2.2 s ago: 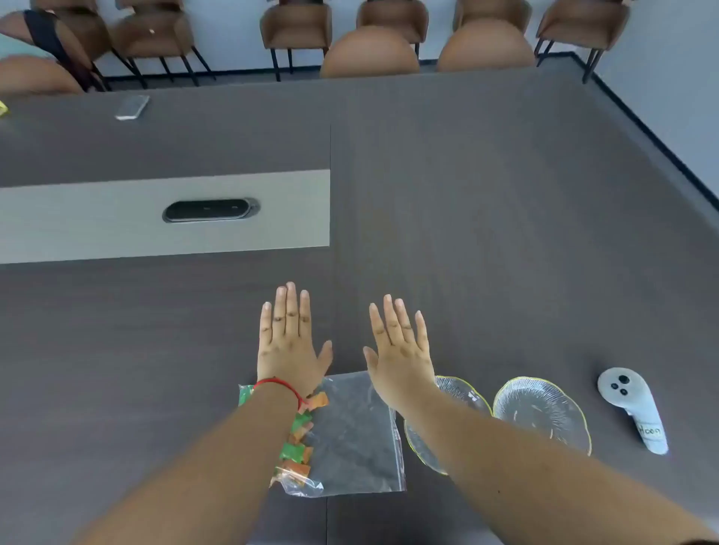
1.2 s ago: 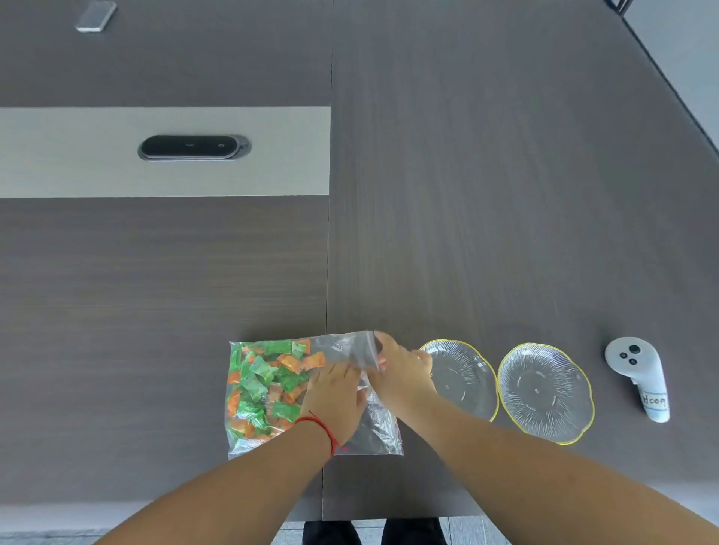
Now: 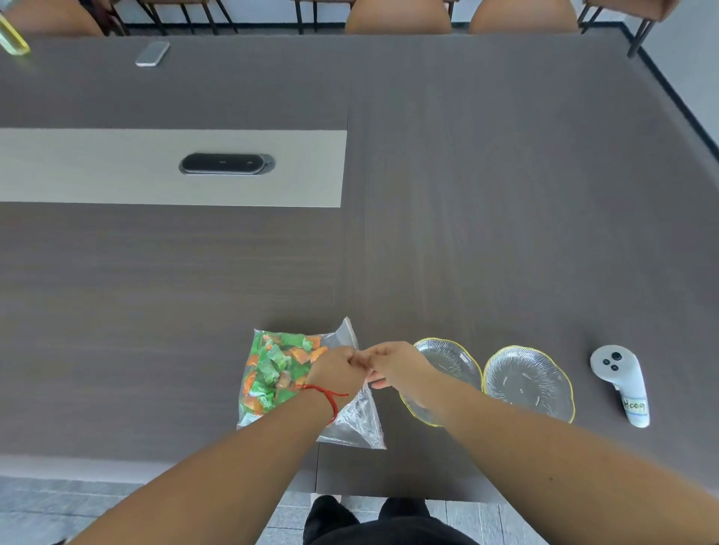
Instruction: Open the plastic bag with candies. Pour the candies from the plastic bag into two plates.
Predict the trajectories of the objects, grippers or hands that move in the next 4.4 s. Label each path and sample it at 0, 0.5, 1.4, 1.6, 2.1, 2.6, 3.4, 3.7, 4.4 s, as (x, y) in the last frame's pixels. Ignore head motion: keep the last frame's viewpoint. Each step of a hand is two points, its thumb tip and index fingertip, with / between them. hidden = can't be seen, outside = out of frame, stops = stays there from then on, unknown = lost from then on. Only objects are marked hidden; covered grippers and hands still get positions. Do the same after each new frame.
clear plastic zip bag: (306, 384) (325, 385) (340, 389) (337, 393) (338, 381) (351, 336) (404, 372) (411, 380) (421, 372)
left hand: (361, 358)/(358, 374) (341, 350)/(322, 356) (326, 327)/(333, 322) (349, 324)/(346, 323) (335, 431)/(299, 367) (325, 397)/(319, 383) (289, 325)/(302, 339) (294, 325)/(304, 336) (314, 307)/(314, 320)
right hand: (355, 360)/(353, 365) (403, 356)/(400, 365) (421, 353)/(409, 336) (355, 395)/(355, 347) (318, 315)/(329, 352) (343, 276)/(334, 299) (478, 341)/(476, 337) (492, 340)/(491, 335) (490, 343)/(491, 335)

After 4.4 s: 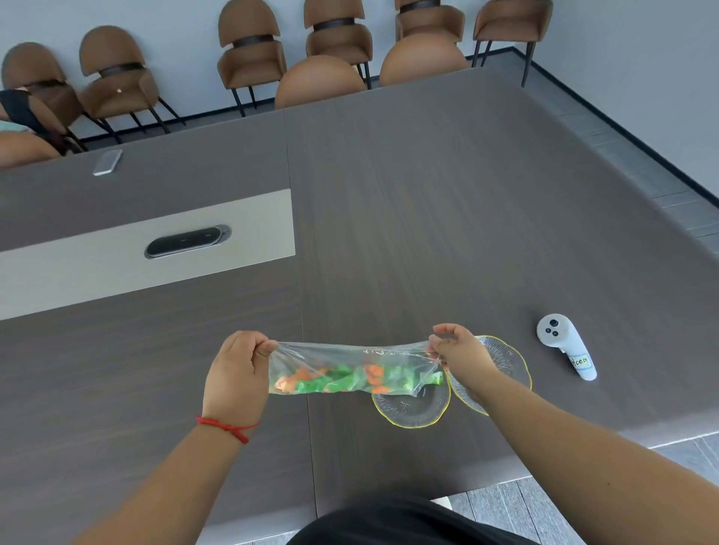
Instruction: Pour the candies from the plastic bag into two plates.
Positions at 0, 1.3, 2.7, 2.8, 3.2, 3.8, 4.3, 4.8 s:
clear plastic zip bag: (353, 369) (349, 367) (336, 372) (331, 374) (326, 373) (407, 342) (461, 332) (474, 325)
left hand: (265, 341)/(268, 352) (259, 337)/(261, 349) (242, 346)/(246, 358) (233, 349)/(236, 361) (228, 354)/(232, 365) (323, 302)/(324, 314) (415, 261)/(408, 276) (454, 243)/(440, 258)
right hand: (432, 337)/(434, 331) (430, 339)/(431, 331) (420, 340)/(419, 332) (413, 342)/(409, 332) (412, 339)/(408, 328) (505, 327)/(503, 317) (553, 354)/(549, 344) (555, 365)/(550, 355)

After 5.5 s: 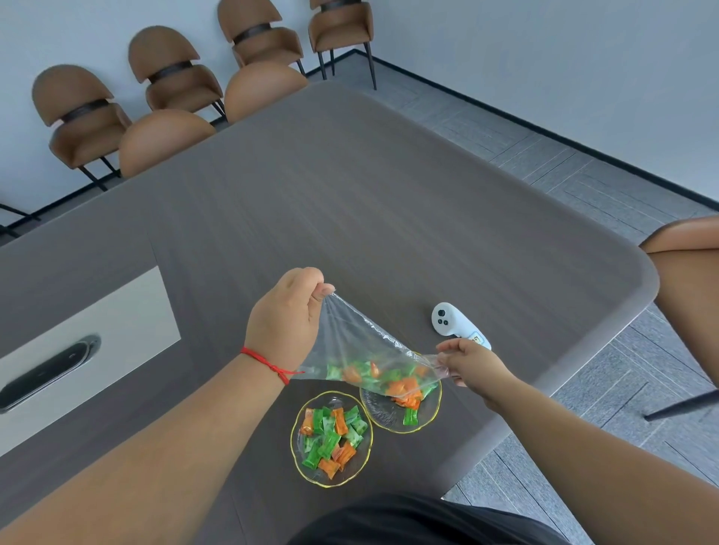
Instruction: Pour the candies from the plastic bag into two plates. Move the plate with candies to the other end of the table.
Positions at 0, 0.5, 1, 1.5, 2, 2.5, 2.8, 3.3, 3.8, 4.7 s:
clear plastic zip bag: (359, 353) (377, 343) (373, 351) (303, 344) (267, 276) (300, 334) stops
glass plate with gold rim: (331, 438) (331, 438) (331, 438) (331, 438) (331, 438) (331, 438) (331, 438) (330, 441) (265, 438) (39, 411)
glass plate with gold rim: (401, 392) (401, 392) (401, 392) (401, 392) (401, 392) (401, 392) (401, 392) (396, 390) (338, 373) (143, 310)
left hand: (323, 278)/(312, 295) (377, 258)/(356, 275) (371, 272)/(353, 287) (249, 307)/(229, 312) (204, 340)/(207, 343) (262, 405)/(257, 395) (292, 438)/(289, 447) (289, 437)/(297, 451) (223, 443)/(238, 461) outside/(21, 445)
right hand: (444, 359)/(437, 353) (448, 362)/(444, 357) (452, 361)/(445, 355) (401, 284)/(392, 274) (361, 265)/(356, 257) (375, 324)/(359, 312) (407, 338)/(401, 329) (403, 352)/(415, 359) (364, 340)/(374, 353) (196, 291)/(197, 303)

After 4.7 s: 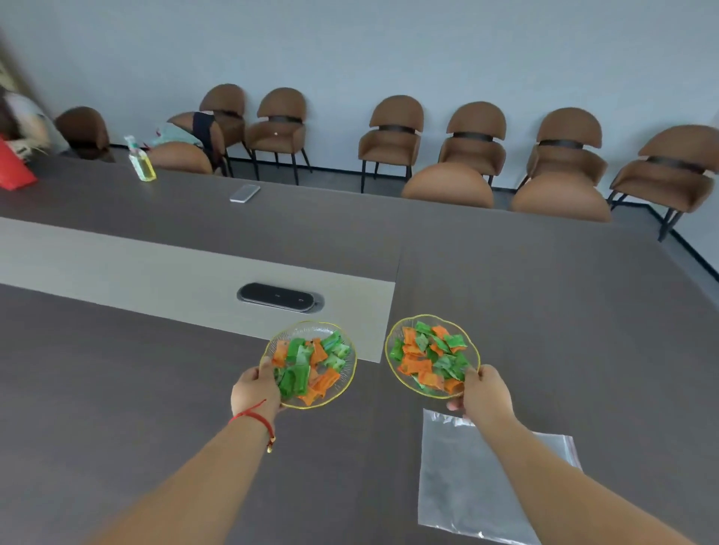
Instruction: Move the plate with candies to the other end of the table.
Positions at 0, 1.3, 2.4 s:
glass plate with gold rim: (309, 364) (346, 305) (346, 302)
glass plate with gold rim: (433, 356) (399, 314) (399, 314)
left hand: (267, 357)/(277, 373) (318, 300)/(321, 308) (326, 307)/(313, 309)
right hand: (475, 372)/(468, 385) (423, 322)/(420, 332) (426, 330)/(439, 328)

